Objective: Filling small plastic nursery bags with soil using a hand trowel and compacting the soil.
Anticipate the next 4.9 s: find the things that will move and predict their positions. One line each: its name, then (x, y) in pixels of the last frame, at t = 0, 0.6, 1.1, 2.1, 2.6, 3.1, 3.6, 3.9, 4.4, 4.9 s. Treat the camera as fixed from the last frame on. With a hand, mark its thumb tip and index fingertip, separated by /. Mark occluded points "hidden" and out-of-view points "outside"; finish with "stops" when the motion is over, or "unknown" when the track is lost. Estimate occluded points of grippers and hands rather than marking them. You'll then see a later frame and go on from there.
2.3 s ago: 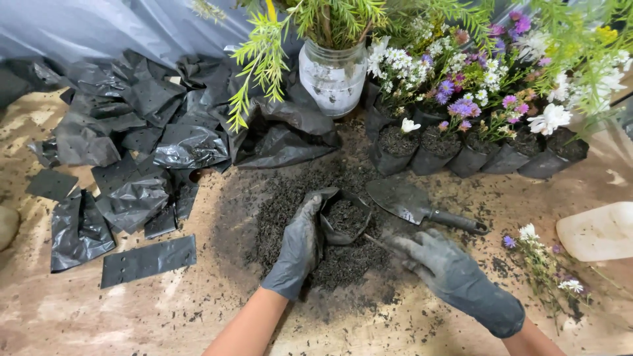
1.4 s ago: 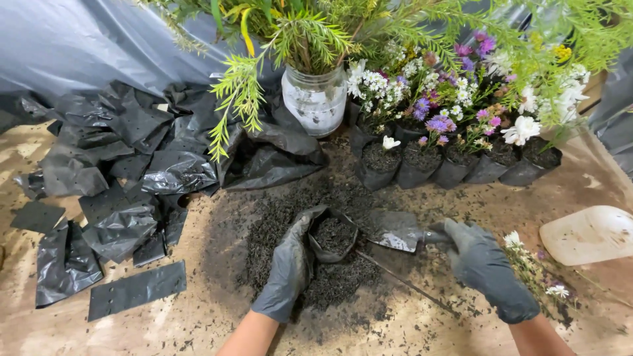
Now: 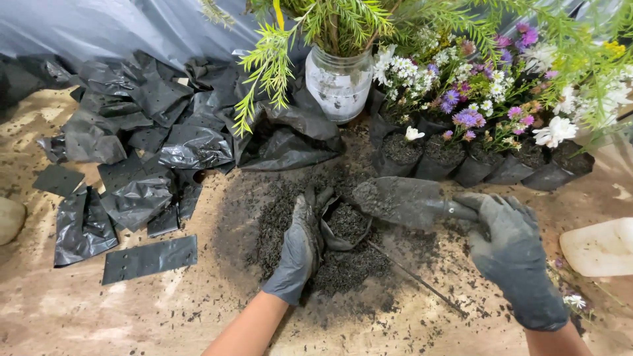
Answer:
black hand trowel: (425, 206) (411, 209) (472, 223) stops
thin wooden stick: (415, 278) (415, 278) (391, 212) (370, 200) (394, 207) (387, 199) (397, 201) (389, 199) (394, 201) (387, 192)
left hand: (296, 200)/(332, 210) (309, 189)/(335, 192) (312, 194)/(335, 203) (318, 183)/(342, 186) (314, 190)/(342, 190) (316, 193)/(343, 198) (316, 196)/(342, 205) (317, 195)/(342, 206) (320, 185)/(343, 204) (319, 188)/(340, 200)
right hand: (473, 232)/(459, 199) (417, 248)/(424, 225) (383, 214)/(384, 208) (349, 206)/(355, 207) (380, 205)/(381, 205) (370, 198)/(375, 195) (380, 203)/(379, 199) (380, 197)/(380, 195) (384, 200)/(382, 198) (380, 191)/(376, 191)

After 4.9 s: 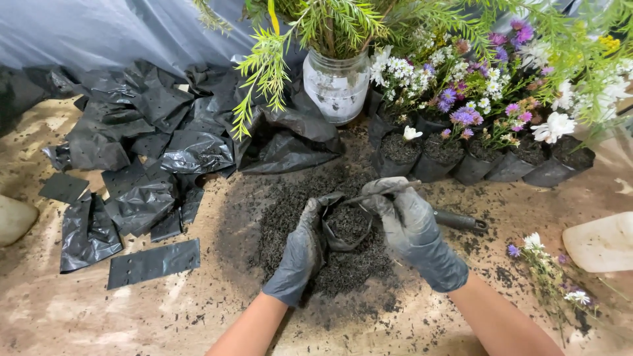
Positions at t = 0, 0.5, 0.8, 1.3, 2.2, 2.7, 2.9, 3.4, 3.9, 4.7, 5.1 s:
black hand trowel: (445, 219) (445, 219) (445, 219) (445, 219) (423, 208) (400, 210) (407, 214) (404, 204) (409, 236) (412, 214) (453, 224)
thin wooden stick: (381, 193) (387, 201) (387, 202) (392, 200) (417, 266) (417, 266) (417, 266) (417, 266) (417, 266) (417, 266) (413, 223)
left hand: (315, 190)/(337, 202) (315, 195)/(335, 198) (315, 197)/(335, 195) (315, 201)/(335, 193) (313, 194)/(328, 191) (310, 199)/(327, 196) (308, 205)/(330, 197) (307, 205)/(322, 192) (308, 206)/(323, 196) (311, 195)/(329, 193) (312, 193)/(324, 198)
right hand: (374, 192)/(370, 192) (374, 206)/(372, 202) (372, 206)/(369, 203) (377, 203)/(375, 197) (460, 222)/(457, 202) (426, 227)/(424, 199) (446, 235)/(436, 210) (460, 228)/(453, 197) (452, 257)/(440, 243) (433, 239)/(438, 208) (407, 243)/(402, 226)

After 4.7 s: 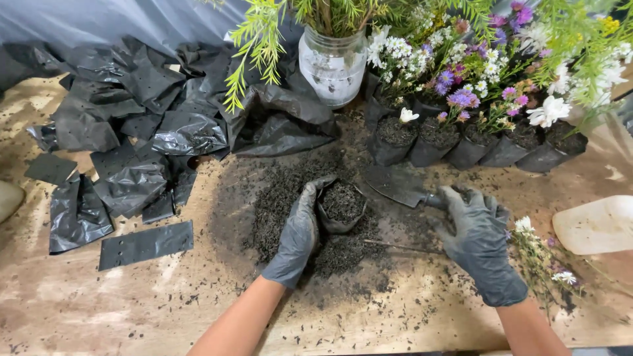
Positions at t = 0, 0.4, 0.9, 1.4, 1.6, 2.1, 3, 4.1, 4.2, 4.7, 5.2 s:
black hand trowel: (413, 193) (468, 197) stops
thin wooden stick: (413, 248) (412, 205) (379, 183) (392, 177) (386, 179) (391, 172) (387, 172) (383, 182) (386, 186) (398, 178) (387, 175)
left hand: (310, 177)/(328, 175) (310, 176)/(322, 181) (303, 174)/(327, 176) (308, 168)/(337, 171) (311, 168)/(335, 172) (310, 169)/(332, 170) (314, 177)/(332, 173) (319, 173)/(337, 170) (317, 172)/(333, 171) (309, 171)/(310, 177) (312, 184)/(323, 180)
right hand: (431, 222)/(437, 191) (405, 225)/(401, 208) (359, 184)/(362, 181) (372, 181)/(376, 175) (379, 184)/(378, 167) (376, 176)/(379, 170) (370, 172)/(375, 171) (359, 186)/(363, 184) (363, 189)/(367, 184) (378, 180)/(381, 174) (366, 175)/(369, 173)

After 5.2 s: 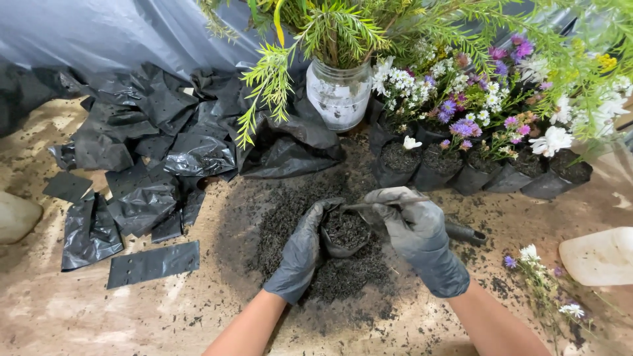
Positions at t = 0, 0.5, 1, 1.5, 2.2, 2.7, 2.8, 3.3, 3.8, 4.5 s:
black hand trowel: (455, 230) (455, 230) (455, 230) (455, 230) (416, 222) (410, 238) (394, 281) (356, 288) (366, 207) (375, 200)
thin wooden stick: (386, 204) (398, 206) (386, 220) (374, 225) (414, 273) stops
left hand: (314, 206)/(325, 202) (320, 202)/(337, 197) (319, 202)/(336, 198) (334, 214)/(333, 188) (328, 285)/(297, 200) (313, 277)/(292, 200) (305, 258)/(295, 189) (284, 216)/(283, 191) (279, 197)/(280, 185) (283, 196)/(295, 175)
right hand: (365, 202)/(368, 200) (374, 206)/(376, 204) (370, 214)/(374, 213) (357, 221)/(361, 222) (431, 230)/(435, 204) (455, 262)/(435, 237) (434, 289)/(414, 264) (398, 283)/(376, 258) (395, 217)/(383, 195) (400, 209)/(396, 194)

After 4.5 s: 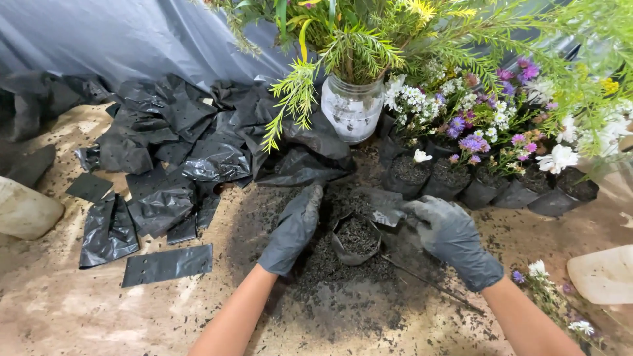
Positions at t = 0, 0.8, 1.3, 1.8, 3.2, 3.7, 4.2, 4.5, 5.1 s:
black hand trowel: (391, 210) (413, 222) (459, 230) stops
thin wooden stick: (432, 284) (432, 284) (432, 284) (409, 217) (392, 199) (383, 210) (392, 210) (387, 215) (383, 222)
left hand: (296, 206)/(309, 186) (326, 222)/(340, 199) (364, 269)/(343, 193) (354, 267)/(348, 204) (351, 262)/(348, 198) (360, 268)/(353, 197) (358, 272)/(355, 205) stops
right hand: (410, 222)/(407, 207) (455, 244)/(429, 225) (425, 263)/(424, 237) (399, 218)/(395, 211) (376, 204)/(375, 196) (371, 211)/(369, 204) (381, 216)/(378, 204) (372, 220)/(371, 215) (365, 223)/(364, 222)

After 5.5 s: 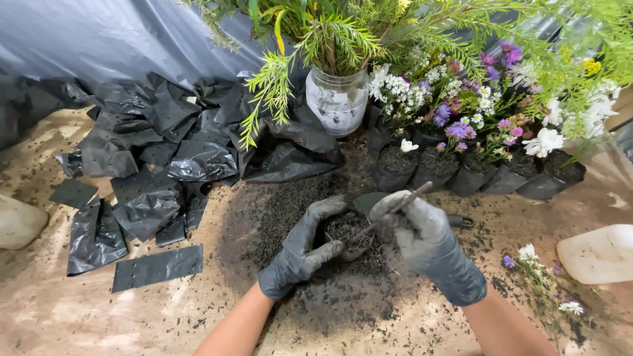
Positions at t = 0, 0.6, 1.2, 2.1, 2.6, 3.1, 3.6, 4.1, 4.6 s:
thin wooden stick: (392, 211) (394, 201) (400, 203) (381, 215) (386, 210) (378, 211) (375, 212) (385, 216) (381, 208)
left hand: (342, 249)/(340, 206) (336, 250)/(336, 249) (323, 219)/(334, 195) (328, 215)/(340, 200) (317, 212)/(334, 198) (322, 217)/(340, 200) (318, 218)/(341, 200) (320, 207)/(337, 199) (310, 201)/(337, 195)
right hand: (376, 216)/(372, 208) (375, 206)/(374, 198) (382, 208)/(380, 200) (363, 223)/(368, 219) (381, 216)/(378, 212) (367, 211)/(364, 204) (373, 209)/(367, 207) (362, 221)/(363, 218) (369, 207)/(368, 208)

